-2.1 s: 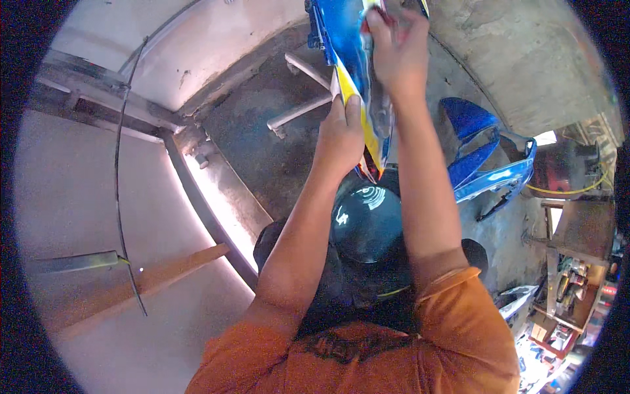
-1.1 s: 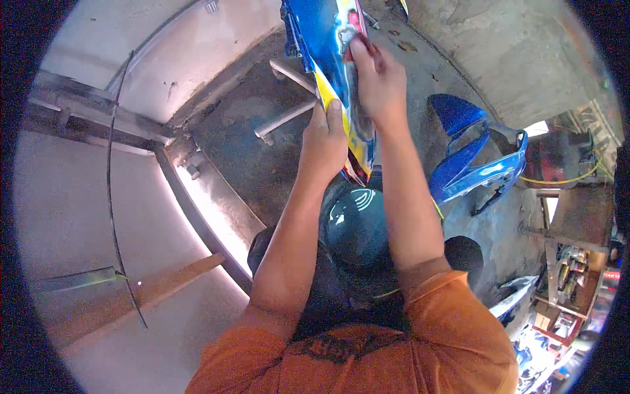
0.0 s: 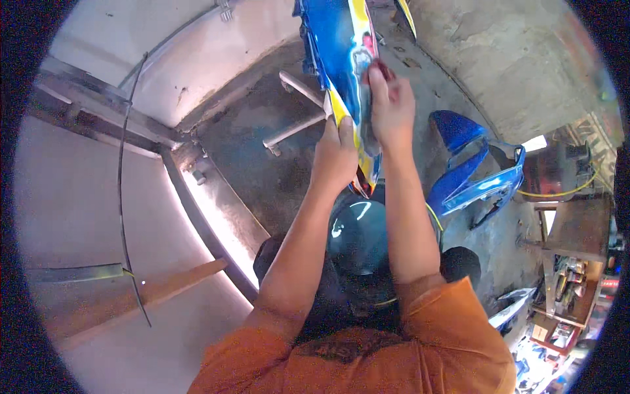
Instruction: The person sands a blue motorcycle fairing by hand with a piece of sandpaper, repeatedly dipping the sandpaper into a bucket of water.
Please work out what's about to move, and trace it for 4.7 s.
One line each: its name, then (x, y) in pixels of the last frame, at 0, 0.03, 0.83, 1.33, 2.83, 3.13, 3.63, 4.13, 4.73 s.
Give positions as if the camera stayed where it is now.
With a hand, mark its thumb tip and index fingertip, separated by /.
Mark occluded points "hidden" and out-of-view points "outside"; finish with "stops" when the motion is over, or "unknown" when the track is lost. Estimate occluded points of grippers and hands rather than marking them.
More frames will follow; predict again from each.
blue fairing with yellow stripes: (345, 74) (345, 73) (347, 78) (349, 78) (354, 80) (357, 82) (357, 83) (355, 78) (354, 77)
reddish-brown piece of sandpaper: (383, 71) (385, 82) (384, 74) (387, 65) (397, 157) (388, 158) (402, 175) (386, 178) (382, 199)
left hand: (345, 115)/(338, 112) (346, 115)/(339, 113) (348, 116)/(342, 116) (350, 114)/(343, 118) (347, 115)/(341, 117) (347, 117)/(340, 114) (351, 129)/(327, 116) (375, 117)/(321, 100) (343, 110)/(335, 100)
right hand: (377, 81)/(382, 84) (377, 84)/(382, 88) (373, 74)/(367, 81) (380, 70)/(375, 73) (406, 143)/(400, 142) (394, 146)/(389, 147) (397, 169)/(395, 166) (380, 172)/(376, 172) (378, 189)/(383, 189)

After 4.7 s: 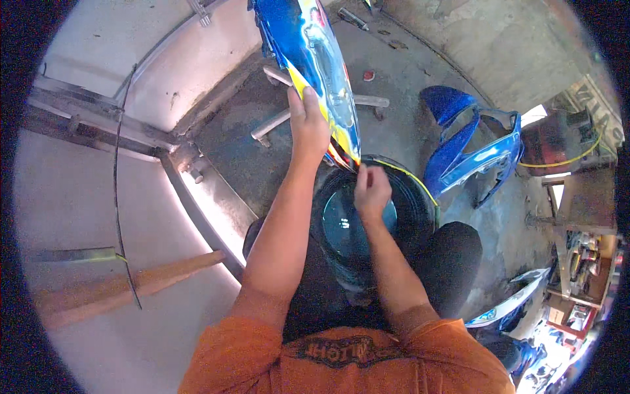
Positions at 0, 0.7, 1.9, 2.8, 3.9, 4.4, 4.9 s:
reddish-brown piece of sandpaper: (369, 178) hidden (381, 154) (389, 143) (390, 168) (397, 174) (396, 175)
left hand: (308, 88)/(304, 81) (304, 87)/(307, 82) (371, 165)/(365, 162) (378, 150)/(376, 132) (383, 157)/(373, 141) (389, 162)/(376, 146) (386, 174)/(384, 157)
right hand: (364, 167)/(370, 168) (342, 229)/(343, 223) (394, 163)/(392, 135) (403, 145)/(402, 129) (402, 174)/(396, 172) (408, 178)/(404, 175) (404, 174)/(397, 170)

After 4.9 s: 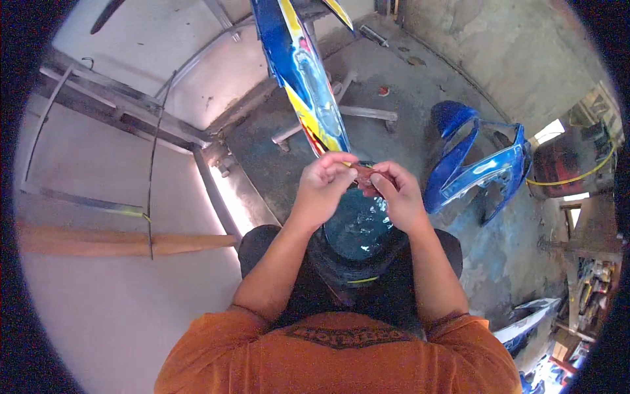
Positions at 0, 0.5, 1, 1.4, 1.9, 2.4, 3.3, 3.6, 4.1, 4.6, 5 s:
blue fairing with yellow stripes: (300, 71) (300, 71) (311, 74) (315, 72) (317, 73) (314, 74) stops
reddish-brown piece of sandpaper: (365, 175) (375, 168) (364, 144) (353, 115) (353, 119) (346, 106) (348, 120) (334, 68) (325, 66) (326, 50) (323, 48)
left hand: (353, 173)/(354, 160) (365, 158)/(367, 152) (317, 110)/(321, 112) (325, 109)/(319, 112) (312, 109)/(314, 113) (313, 110)/(315, 112) (310, 107)/(314, 111) (312, 108)/(307, 107) (311, 107)/(315, 111) stops
right hand: (373, 175)/(369, 172) (384, 169)/(373, 161) (363, 148)/(362, 153) (345, 119)/(354, 120) (345, 125)/(355, 130) (338, 107)/(351, 117) (340, 121)/(345, 119) (325, 76)/(332, 78) (316, 70)/(329, 78) (318, 55)/(331, 60) (308, 50)/(329, 54)

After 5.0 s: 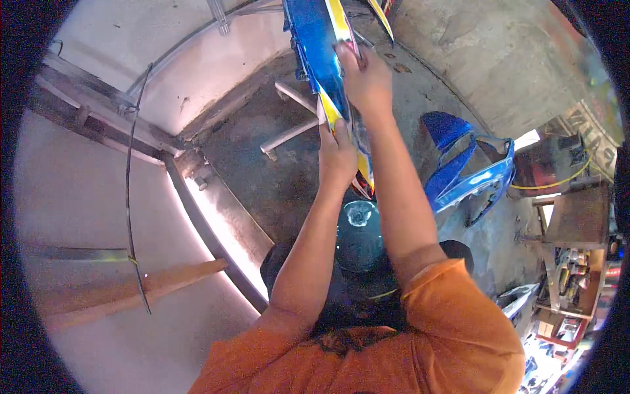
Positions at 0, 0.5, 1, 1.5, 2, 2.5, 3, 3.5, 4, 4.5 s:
blue fairing with yellow stripes: (333, 79) (331, 79) (336, 78) (340, 84) (335, 82) (340, 85) (347, 85) (336, 82) stops
reddish-brown piece of sandpaper: (354, 53) (353, 51) (354, 47) (355, 47) (351, 49) (356, 50) (371, 89) (384, 130) (375, 138) (372, 136)
right hand: (341, 53)/(356, 60) (347, 61)/(358, 77) (347, 51)/(354, 57) (353, 52)/(357, 62) (349, 55)/(355, 66) (353, 58)/(356, 66) (369, 79)/(364, 89) (374, 127)/(379, 129) (361, 137)/(368, 137) (359, 136)/(362, 132)

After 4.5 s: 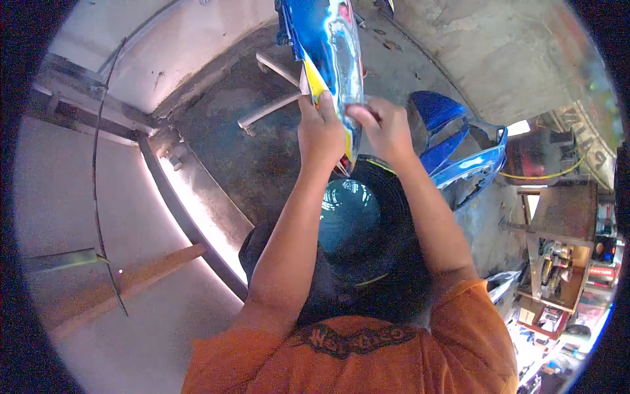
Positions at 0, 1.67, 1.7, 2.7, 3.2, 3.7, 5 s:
blue fairing with yellow stripes: (330, 51) (317, 47) (317, 45) (318, 44) (318, 44) (321, 48) (320, 50)
reddish-brown piece of sandpaper: (364, 110) (354, 116) (354, 112) (351, 84) (353, 75) (354, 57) (354, 114)
right hand: (351, 110)/(353, 106) (345, 100)/(355, 111) (345, 105)/(354, 116) (342, 80)/(351, 88) (340, 70)/(352, 84) (338, 52)/(352, 63) (342, 99)/(348, 105)

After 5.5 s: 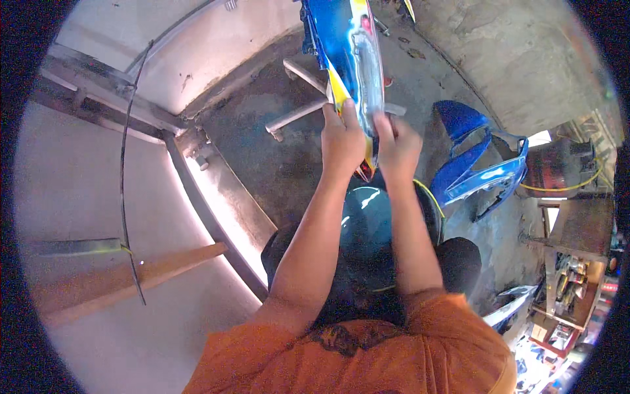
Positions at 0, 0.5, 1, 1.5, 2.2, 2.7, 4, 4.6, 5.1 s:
blue fairing with yellow stripes: (349, 59) (344, 56) (345, 56) (354, 54) (344, 54) (344, 54) (348, 47) stops
reddish-brown piece of sandpaper: (387, 121) (383, 92) (373, 30) (386, 20) (380, 103) (382, 114) outside outside (381, 19)
right hand: (376, 115)/(381, 123) (371, 88)/(378, 96) (365, 32)/(379, 46) (373, 13)/(386, 29) (369, 96)/(375, 103) (367, 98)/(374, 107) outside/(376, 13) outside/(375, 2) (370, 16)/(397, 30)

